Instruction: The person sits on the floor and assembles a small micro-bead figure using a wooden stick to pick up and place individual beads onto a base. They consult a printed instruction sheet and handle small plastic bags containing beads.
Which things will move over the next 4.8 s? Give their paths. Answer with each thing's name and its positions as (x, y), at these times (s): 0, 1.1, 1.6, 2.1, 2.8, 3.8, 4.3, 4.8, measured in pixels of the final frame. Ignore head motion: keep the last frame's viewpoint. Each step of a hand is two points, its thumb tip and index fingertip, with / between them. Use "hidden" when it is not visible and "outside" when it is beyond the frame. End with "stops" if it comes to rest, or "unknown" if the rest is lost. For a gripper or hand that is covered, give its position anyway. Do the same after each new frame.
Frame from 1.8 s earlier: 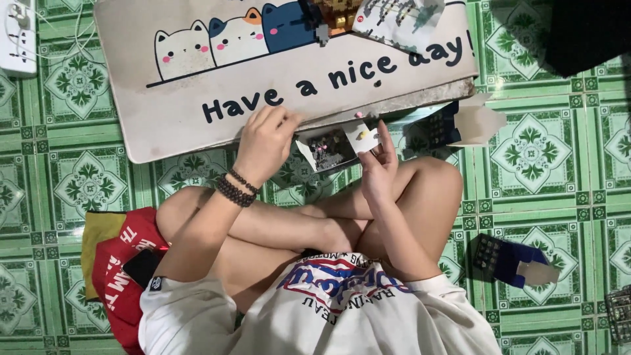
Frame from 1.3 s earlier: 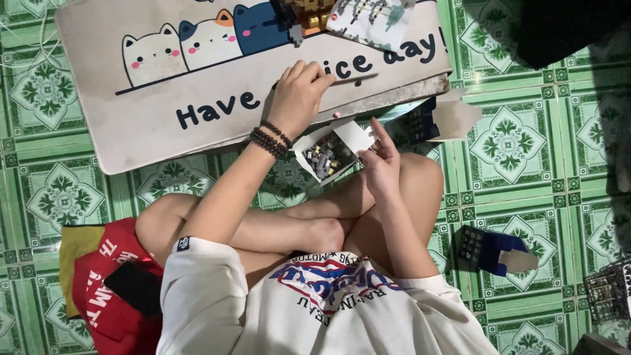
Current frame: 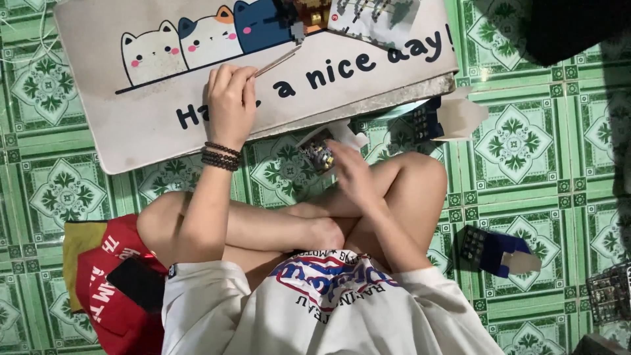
flat wooden stick: (274, 63) (284, 40) (241, 28) (210, 57) stops
open box of gray and yellow micro-blocks: (321, 152) (325, 148) (325, 148) (325, 148) (325, 148) (323, 146) (325, 143) (329, 131)
brown and yellow block figure with sword: (313, 13) (313, 13) (313, 13) (313, 13) outside outside outside outside
small gray block piece: (298, 32) (298, 32) (298, 32) (298, 32) (298, 32) hidden hidden (329, 75)
left hand: (249, 79)/(256, 70) (254, 67)/(259, 64) (227, 37)/(225, 20) (276, 1)/outside (292, 8)/(291, 14) (302, 4)/(300, 14) (312, 19)/(314, 22) (324, 78)/(342, 74)
right hand: (340, 160)/(332, 143) (380, 97)/(379, 95) (356, 133)/(354, 126) (348, 124)/(346, 125) (355, 118)/(366, 135) (350, 132)/(348, 132) (357, 135)/(359, 134) (365, 124)/(362, 120)

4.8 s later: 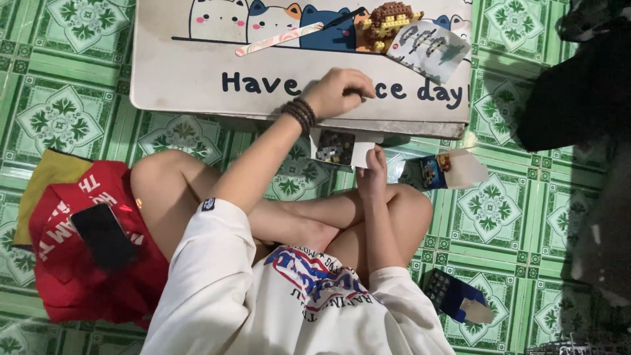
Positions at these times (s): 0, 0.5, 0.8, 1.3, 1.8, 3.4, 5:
open box of gray and yellow micro-blocks: (337, 148) (350, 160) (332, 161) (338, 156) (336, 162) (470, 243) (468, 230)
left hand: (355, 97)/(370, 100) (346, 147)/(360, 157) (297, 159)/(310, 158) (336, 228)/(332, 227) (320, 202)/(321, 198) (304, 315)/(309, 312) (351, 249)/(347, 250)
right hand: (371, 150)/(368, 148) (375, 157)/(370, 154) (372, 160)/(368, 161) (377, 158)/(374, 159) (370, 173)/(368, 171) (482, 281)/(481, 272) outside

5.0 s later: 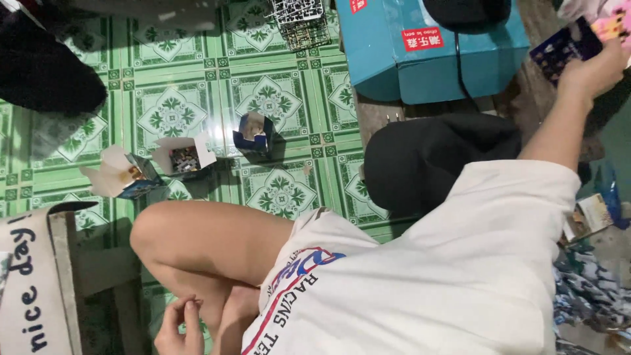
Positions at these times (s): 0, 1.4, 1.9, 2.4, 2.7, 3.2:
blue box with pink block figure and paper: (574, 47) hidden (54, 108) (155, 192) (185, 182) (215, 169)
left hand: (189, 301)/(197, 299) outside outside outside outside outside

